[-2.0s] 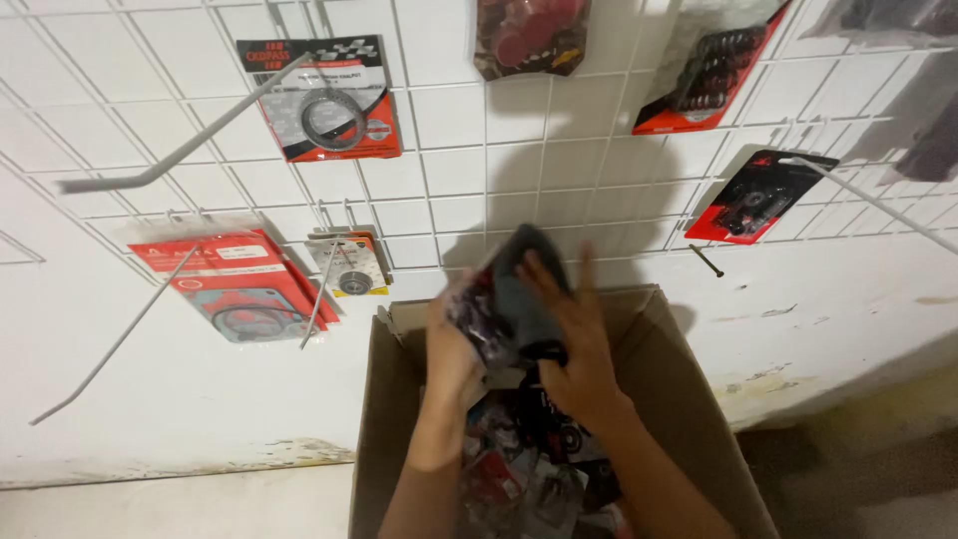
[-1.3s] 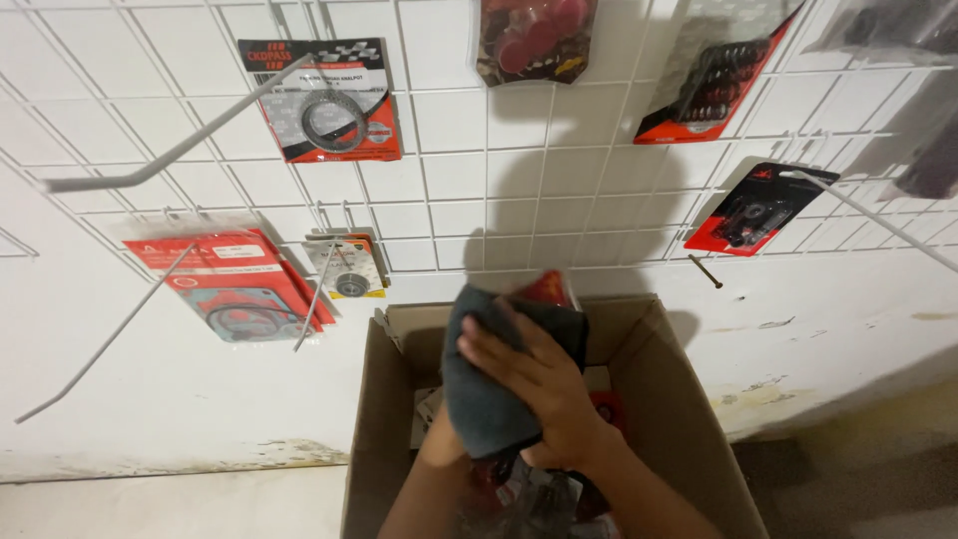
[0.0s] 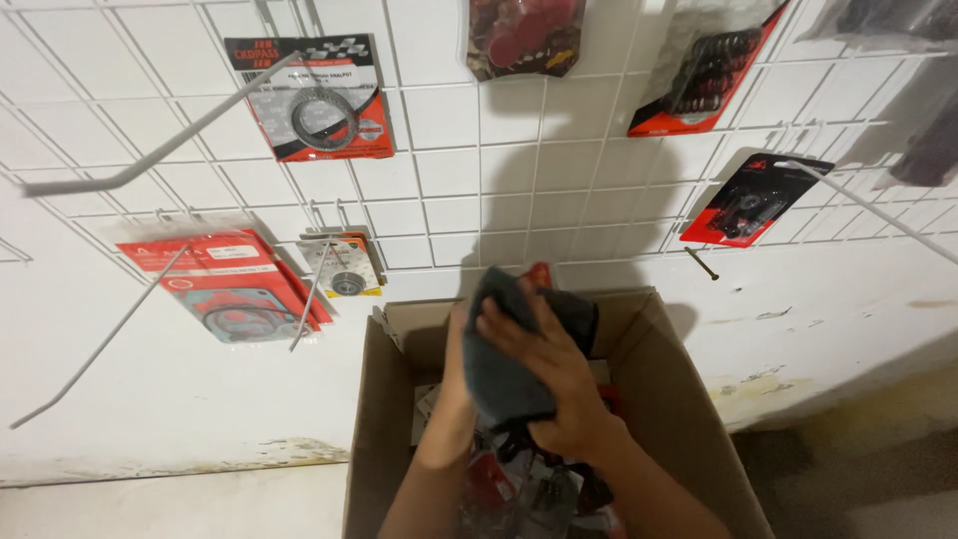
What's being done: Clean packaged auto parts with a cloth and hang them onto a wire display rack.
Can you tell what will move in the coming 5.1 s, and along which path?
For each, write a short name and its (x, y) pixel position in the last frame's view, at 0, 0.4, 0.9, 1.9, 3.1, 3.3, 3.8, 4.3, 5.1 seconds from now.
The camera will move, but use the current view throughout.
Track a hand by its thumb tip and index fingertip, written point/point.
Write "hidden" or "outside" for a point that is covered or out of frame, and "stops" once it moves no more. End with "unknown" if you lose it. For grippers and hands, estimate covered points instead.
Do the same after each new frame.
dark grey and yellow cloth: (512, 352) (524, 337) (508, 348) (531, 296) (505, 341) (532, 307) (533, 311) (529, 322) (530, 297)
red blister pack of rollers: (536, 281) (545, 277) (532, 278) (486, 318) (513, 268) (485, 320) (486, 317) (486, 313) (486, 308)
left hand: (497, 291)/(510, 294) (478, 287)/(497, 283) (489, 321)/(490, 298) (466, 285)/(488, 280) (497, 270)/(519, 280) (506, 268)/(527, 277) (485, 293)/(504, 275) (495, 290)/(508, 278) (478, 280)/(505, 277)
right hand: (510, 393)/(480, 320) (527, 381)/(491, 310) (506, 395)/(475, 321) (545, 347)/(523, 264) (508, 424)/(470, 324) (538, 340)/(521, 271) (535, 341)/(519, 275) (517, 374)/(494, 299) (532, 340)/(517, 268)

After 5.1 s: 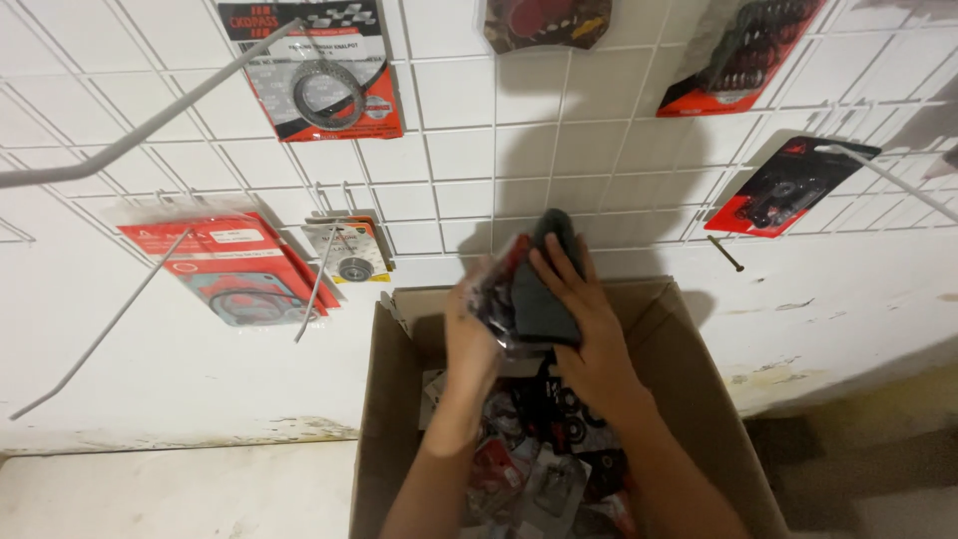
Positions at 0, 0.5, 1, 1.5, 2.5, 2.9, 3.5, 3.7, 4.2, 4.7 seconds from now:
dark grey and yellow cloth: (545, 287) (536, 302) (510, 356) (502, 360) (535, 307) (547, 313) (536, 315) (542, 314) (532, 339) (539, 317)
red blister pack of rollers: (497, 296) (488, 293) (503, 266) (497, 266) (485, 295) (499, 314) (488, 304) (495, 305) (565, 274) (491, 306)
left hand: (490, 267)/(518, 264) (507, 285)/(517, 268) (457, 331)/(468, 316) (445, 362)/(460, 348) (487, 271)/(506, 264) (522, 277)/(540, 278) (506, 286)/(514, 270) (515, 285)/(534, 279) (533, 291)/(544, 283) (525, 283)/(542, 282)
right hand: (546, 333)/(533, 257) (556, 362)/(525, 284) (542, 416)/(477, 356) (521, 404)/(472, 362) (533, 335)/(515, 298) (537, 330)/(530, 296) (515, 347)/(518, 294) (522, 354)/(529, 297) (513, 374)/(498, 340) (515, 364)/(513, 304)

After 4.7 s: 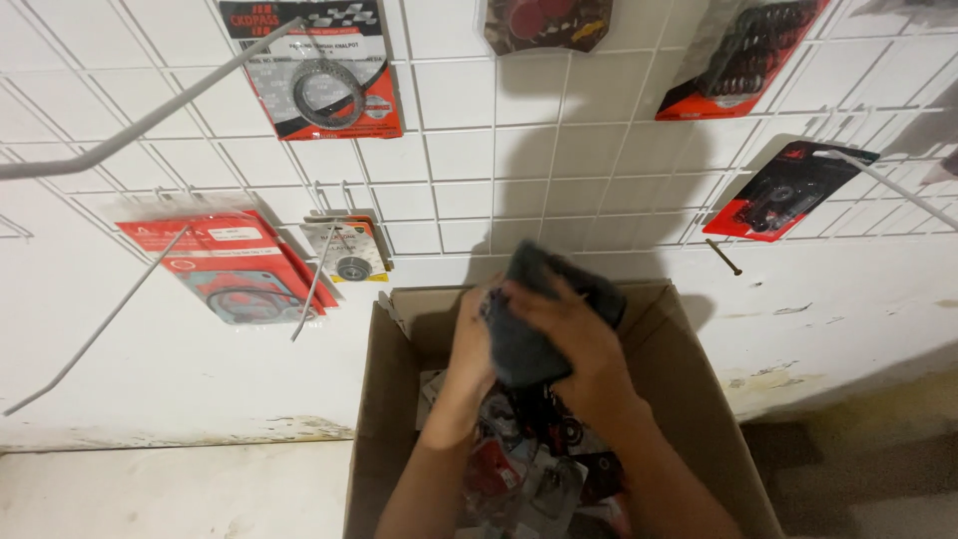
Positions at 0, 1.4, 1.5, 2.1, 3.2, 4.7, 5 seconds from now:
dark grey and yellow cloth: (539, 314) (522, 344) (525, 317) (573, 452) stops
red blister pack of rollers: (491, 305) (568, 282) (481, 302) (487, 294) (874, 41) outside outside
left hand: (525, 282)/(542, 281) (505, 302)/(520, 293) (483, 296)/(491, 279) (512, 312)/(468, 298) (602, 188)/outside outside outside
right hand: (514, 361)/(513, 302) (517, 417)/(488, 345) (527, 357)/(497, 312) (532, 408)/(520, 359) (813, 191)/outside outside outside

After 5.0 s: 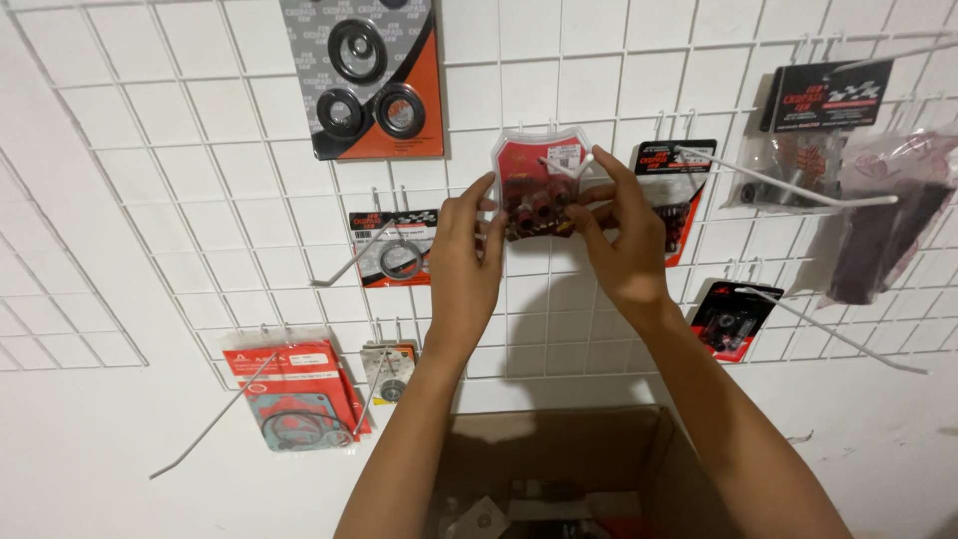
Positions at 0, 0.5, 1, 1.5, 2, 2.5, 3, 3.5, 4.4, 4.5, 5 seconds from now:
dark grey and yellow cloth: (565, 518) (565, 518) (565, 518) (565, 518) (565, 518) (565, 518) outside (566, 414) (550, 391) (551, 390) (559, 359)
red blister pack of rollers: (540, 184) (538, 167) (538, 167) (537, 200) (529, 227) stops
narrow black carded parts pack: hidden hidden hidden hidden hidden hidden (549, 493) (544, 476) (546, 455) (547, 457) (533, 416)
left hand: (502, 214)/(490, 175) (498, 238)/(484, 203) (519, 228)/(503, 181) (522, 229)/(509, 178) (526, 244)/(501, 198) (549, 443)/(540, 449) (520, 524)/(529, 510) (539, 440)/(545, 442) (536, 402)/(547, 405) (531, 399)/(546, 402) (512, 390)/(525, 386)
right hand: (573, 207)/(597, 150) (587, 230)/(606, 193) (546, 247)/(583, 189) (551, 240)/(577, 183) (551, 252)/(584, 199) (530, 501)/(546, 490) outside (614, 461)/(597, 402) (568, 441)/(564, 394) (568, 436)/(565, 395) (590, 399)/(597, 369)

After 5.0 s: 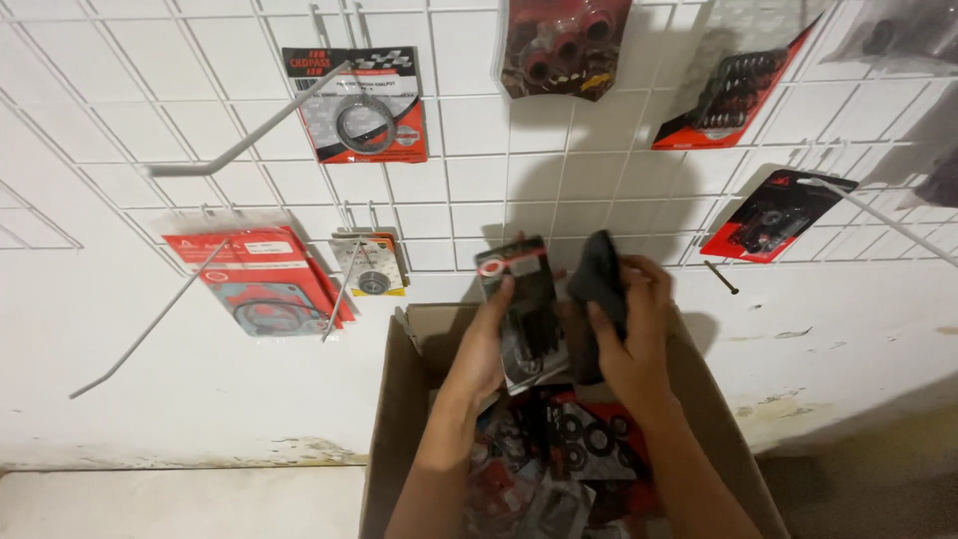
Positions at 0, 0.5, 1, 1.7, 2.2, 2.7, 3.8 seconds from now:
dark grey and yellow cloth: (596, 296) (558, 323) (587, 310) (622, 308) (586, 319) (580, 316) (558, 314)
narrow black carded parts pack: (524, 314) (548, 366) (550, 356) (552, 337) (552, 342) (545, 340) (546, 367)
left hand: (501, 287)/(515, 278) (512, 309)/(536, 298) (532, 306)/(564, 301) (530, 284)/(527, 296) (557, 285)/(556, 282) (529, 274)/(530, 286) (527, 304)/(549, 303)
right hand: (593, 300)/(607, 266) (575, 355)/(556, 308) (587, 337)/(574, 303) (621, 325)/(631, 281) (581, 341)/(553, 322) (577, 342)/(548, 314) (548, 347)/(529, 307)

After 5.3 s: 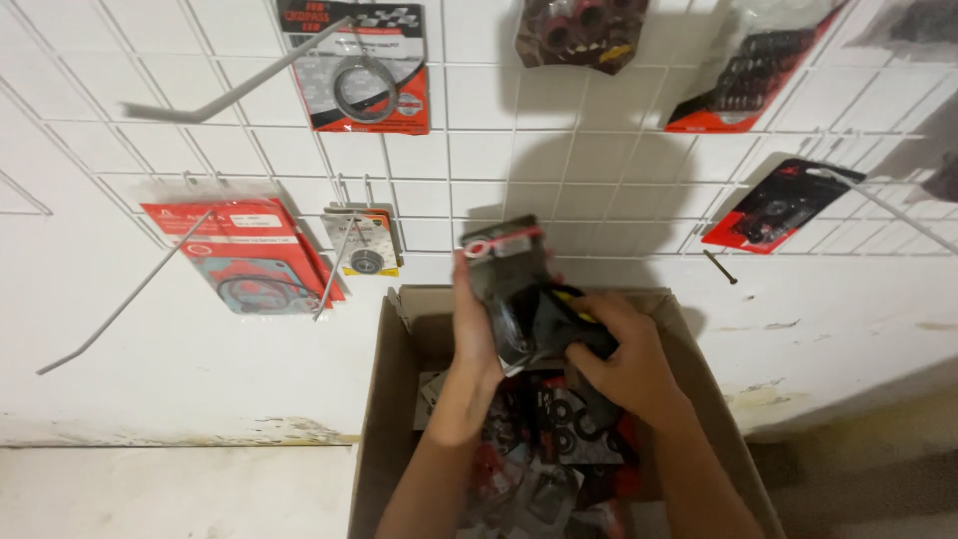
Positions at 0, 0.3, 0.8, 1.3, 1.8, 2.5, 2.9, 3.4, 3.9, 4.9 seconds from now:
dark grey and yellow cloth: (572, 332) (554, 371) (547, 376) (566, 380) (556, 315) (548, 340) (568, 301) (602, 300) (579, 300) (555, 354)
narrow black carded parts pack: (509, 292) (487, 289) (481, 295) (521, 297) (546, 267) (528, 269) hidden hidden hidden (544, 279)
left hand: (455, 245)/(518, 237) (429, 284)/(487, 236) (423, 301)/(470, 244) (480, 298)/(529, 259) (509, 264)/(559, 262) (495, 294)/(535, 280) (525, 307)/(547, 270) (560, 316)/(579, 289) (525, 309)/(569, 291) (499, 301)/(519, 272)
right hand: (574, 341)/(570, 304) (550, 386)/(551, 333) (546, 400)/(535, 350) (568, 399)/(561, 350) (540, 318)/(557, 288) (536, 352)/(551, 303) (559, 301)/(577, 261) (589, 301)/(606, 259) (568, 297)/(582, 264) (530, 362)/(567, 304)

